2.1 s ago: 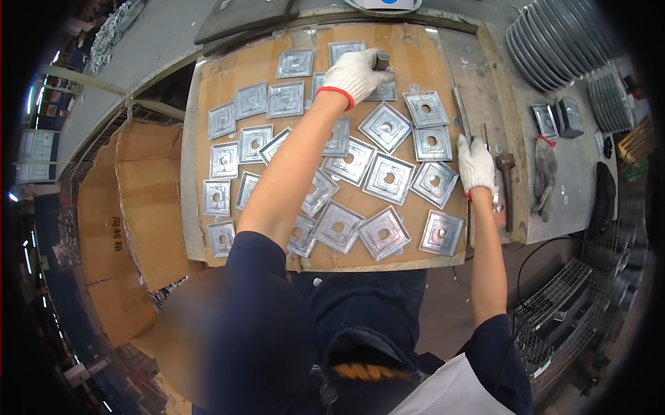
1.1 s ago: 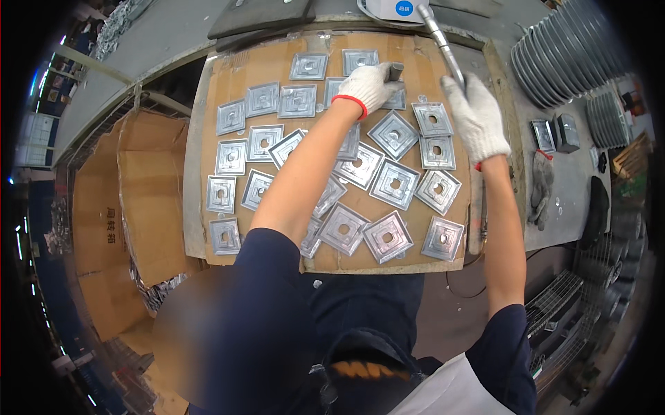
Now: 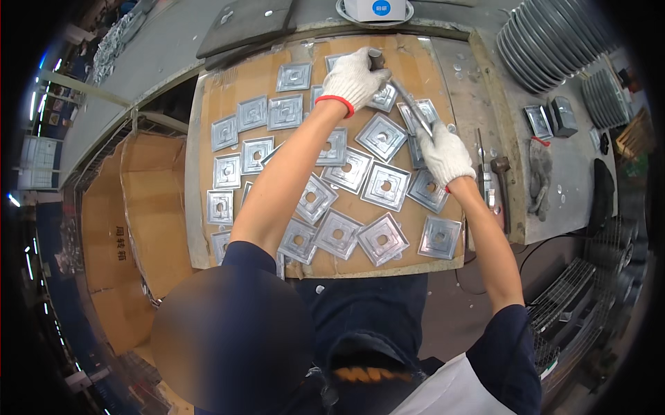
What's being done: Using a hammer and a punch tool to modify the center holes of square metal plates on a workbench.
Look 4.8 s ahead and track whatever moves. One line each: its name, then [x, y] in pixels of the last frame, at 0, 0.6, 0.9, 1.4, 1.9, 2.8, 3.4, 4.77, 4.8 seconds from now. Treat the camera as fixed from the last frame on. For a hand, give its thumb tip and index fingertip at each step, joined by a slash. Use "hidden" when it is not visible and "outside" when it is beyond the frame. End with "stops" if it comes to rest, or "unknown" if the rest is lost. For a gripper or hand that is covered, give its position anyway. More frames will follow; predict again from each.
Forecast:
dark steel punch: [375, 60] [375, 71] [375, 70] [373, 72] [377, 73] [384, 66] [356, 51] [336, 78] [334, 77]
shiny steel hammer rod: [410, 106] [418, 99] [425, 100] [412, 59] [398, 57] [398, 74] [414, 116] [342, 71] [342, 68]
square metal plate: [318, 96] [318, 96] [318, 96] [318, 96] [318, 96] [318, 96] [318, 96] [337, 103] [336, 101]
left hand: [387, 72]/[374, 65] [386, 82]/[374, 75] [383, 81]/[372, 74] [384, 83]/[369, 80] [385, 84]/[372, 77] [392, 82]/[379, 68] [370, 63]/[353, 58] [347, 88]/[331, 83] [345, 88]/[329, 83]
right hand: [420, 126]/[435, 134] [425, 120]/[438, 131] [433, 123]/[445, 134] [424, 90]/[438, 103] [411, 81]/[430, 96] [401, 89]/[416, 99] [420, 145]/[433, 155] [351, 92]/[375, 96] [354, 91]/[378, 95]

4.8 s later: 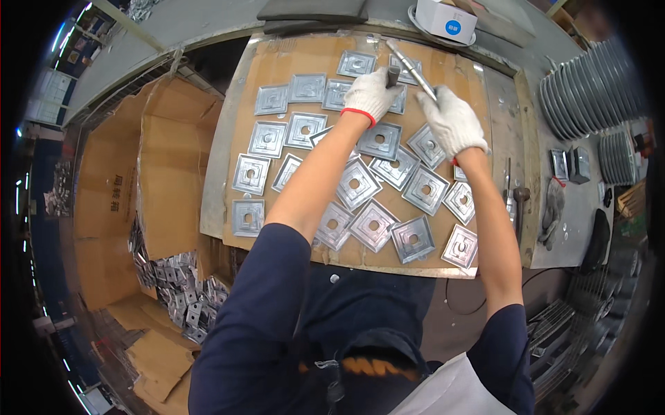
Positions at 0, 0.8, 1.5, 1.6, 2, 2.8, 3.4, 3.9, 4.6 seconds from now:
dark steel punch: [393, 77] [390, 76] [383, 75] [387, 75] [387, 72] [337, 75] [340, 79] [343, 83] [347, 71]
shiny steel hammer rod: [412, 71] [430, 101] [426, 122] [417, 130] [425, 136] [424, 139] [411, 145] [375, 30] [393, 94]
square metal plate: [395, 100] [407, 104] [404, 104] [408, 103] [410, 107] [399, 103] stops
square metal plate: [337, 95] [337, 95] [337, 95] [337, 95] [337, 95] [337, 95] [349, 103] [349, 105] [362, 96]
left hand: [401, 90]/[384, 81] [400, 92]/[389, 81] [399, 89]/[387, 79] [401, 91]/[388, 81] [403, 84]/[387, 76] [346, 85]/[332, 79] [352, 91]/[333, 83] [353, 93]/[337, 88] [360, 84]/[344, 79]
right hand: [420, 95]/[436, 104] [431, 132]/[441, 140] [425, 156]/[437, 165] [422, 159]/[435, 166] [427, 159]/[438, 168] [429, 165]/[439, 171] [419, 169]/[432, 177] [367, 66]/[388, 68] [396, 129]/[411, 130]

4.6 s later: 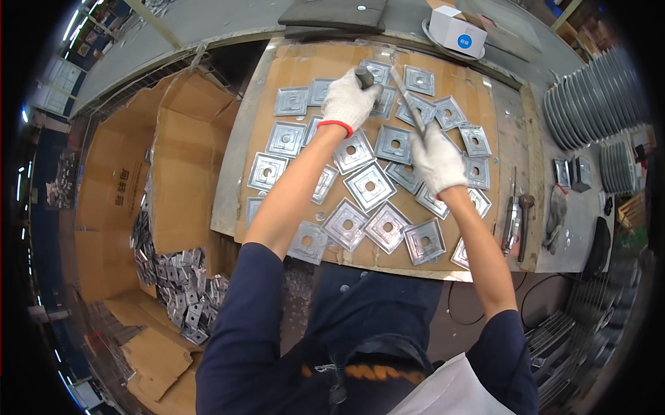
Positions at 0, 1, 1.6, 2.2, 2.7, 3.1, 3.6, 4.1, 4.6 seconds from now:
dark steel punch: [365, 78] [306, 75] [320, 72] [324, 74] [322, 69] [327, 70] [273, 89] [281, 83] [281, 85]
shiny steel hammer rod: [408, 102] [406, 117] [390, 126] [329, 63] [368, 104] [352, 85] [371, 106] [373, 112] [326, 52]
square metal plate: [380, 102] [369, 109] stops
square metal plate: [321, 91] [321, 91] [331, 94] [333, 94] [339, 91] [345, 89] [330, 106] stops
left hand: [377, 91]/[361, 86] [321, 80]/[309, 76] [328, 79]/[317, 77] [334, 82]/[320, 78] [335, 80]/[325, 78] [341, 80]/[329, 74] [285, 91]/[275, 92] [293, 89]/[279, 88] [293, 91]/[279, 89]
right hand: [411, 134]/[424, 136] [416, 140]/[432, 145] [400, 145]/[418, 154] [343, 76]/[361, 77] [377, 121]/[396, 125] [358, 97]/[373, 101] [380, 127]/[399, 134] [383, 130]/[403, 139] [338, 85]/[357, 90]

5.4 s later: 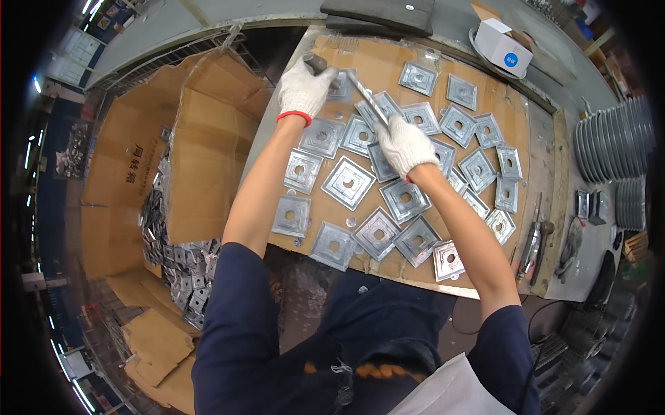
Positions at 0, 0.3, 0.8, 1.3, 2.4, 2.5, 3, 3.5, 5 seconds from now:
dark steel punch: [315, 64] [301, 57] [308, 75] [312, 75] [309, 68] [314, 68] [318, 75] [293, 66] [410, 61]
shiny steel hammer rod: [369, 100] [380, 92] [416, 108] [347, 40] [361, 84] [353, 108] [338, 74] [367, 114] [473, 15]
square metal plate: [338, 87] [324, 94] [330, 96] [326, 97] [329, 88] [332, 83] [326, 89] [321, 88] [330, 87]
left hand: [332, 73]/[317, 69] [319, 65]/[304, 62] [321, 82]/[307, 79] [323, 84]/[311, 81] [326, 75]/[315, 73] [327, 74]/[317, 73] [332, 85]/[321, 78] [314, 71]/[299, 69] [419, 69]/[404, 61]
right hand: [374, 121]/[391, 127] [389, 117]/[404, 124] [423, 132]/[436, 142] [359, 74]/[377, 83] [369, 119]/[387, 123] [367, 130]/[385, 130] [350, 100]/[368, 104] [381, 140]/[397, 140] [472, 55]/[474, 62]

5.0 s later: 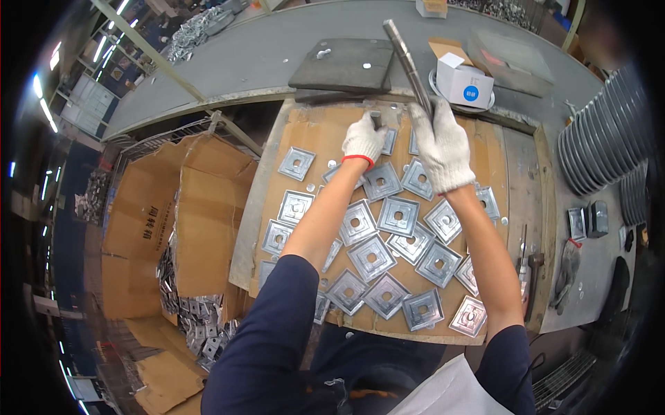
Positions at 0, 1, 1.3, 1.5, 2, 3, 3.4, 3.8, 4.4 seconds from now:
dark steel punch: [376, 120] [362, 124] [351, 116] [347, 109] [353, 126] [365, 128] [356, 120] [372, 126] [370, 136]
shiny steel hammer rod: [407, 64] [409, 160] [400, 169] [410, 151] [436, 167] [365, 117] [401, 155] [392, 137] [446, 167]
square metal plate: [384, 141] [379, 148] [372, 145] [367, 148] [368, 148] [375, 150] [375, 142] [380, 149] [382, 174]
left hand: [385, 127]/[371, 120] [375, 132]/[365, 128] [367, 126]/[354, 122] [365, 117]/[352, 113] [366, 135]/[354, 130] [373, 135]/[361, 130] [368, 131]/[357, 129] [376, 137]/[368, 124] [379, 150]/[370, 143]
right hand: [409, 110]/[421, 113] [413, 183]/[427, 187] [407, 188]/[422, 194] [416, 176]/[431, 183] [441, 187]/[453, 194] [378, 138]/[396, 135] [409, 176]/[425, 181] [396, 149]/[411, 151] [454, 186]/[468, 193]

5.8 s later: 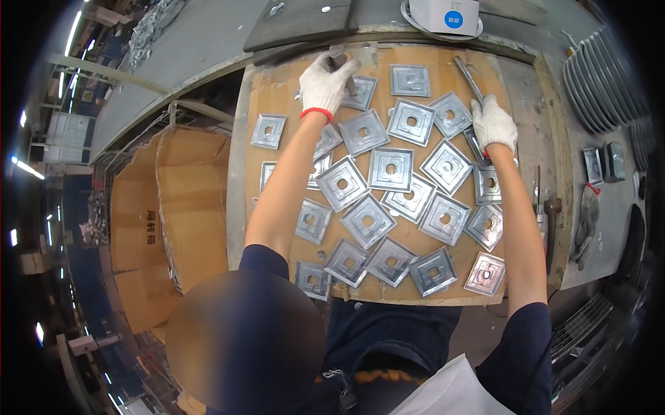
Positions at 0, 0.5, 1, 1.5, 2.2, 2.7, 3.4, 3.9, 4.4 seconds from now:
dark steel punch: [337, 59] [346, 67] [349, 67] [348, 67] [341, 68] [337, 61] [321, 61] [339, 62] [332, 56]
shiny steel hammer rod: [470, 81] [471, 82] [481, 82] [401, 14] [328, 47] [378, 23] [380, 118] [365, 64] [395, 115]
left hand: [356, 66]/[340, 60] [362, 71]/[346, 71] [364, 74]/[351, 73] [361, 72]/[344, 66] [356, 73]/[337, 64] [351, 67]/[334, 63] [343, 63]/[322, 65] [365, 74]/[340, 68] [351, 61]/[326, 65]
right hand: [473, 102]/[487, 108] [474, 103]/[487, 109] [482, 99]/[494, 106] [396, 36]/[420, 45] [346, 73]/[372, 70] [387, 60]/[410, 66] [393, 143]/[413, 145] [378, 93]/[397, 97] [404, 149]/[424, 152]

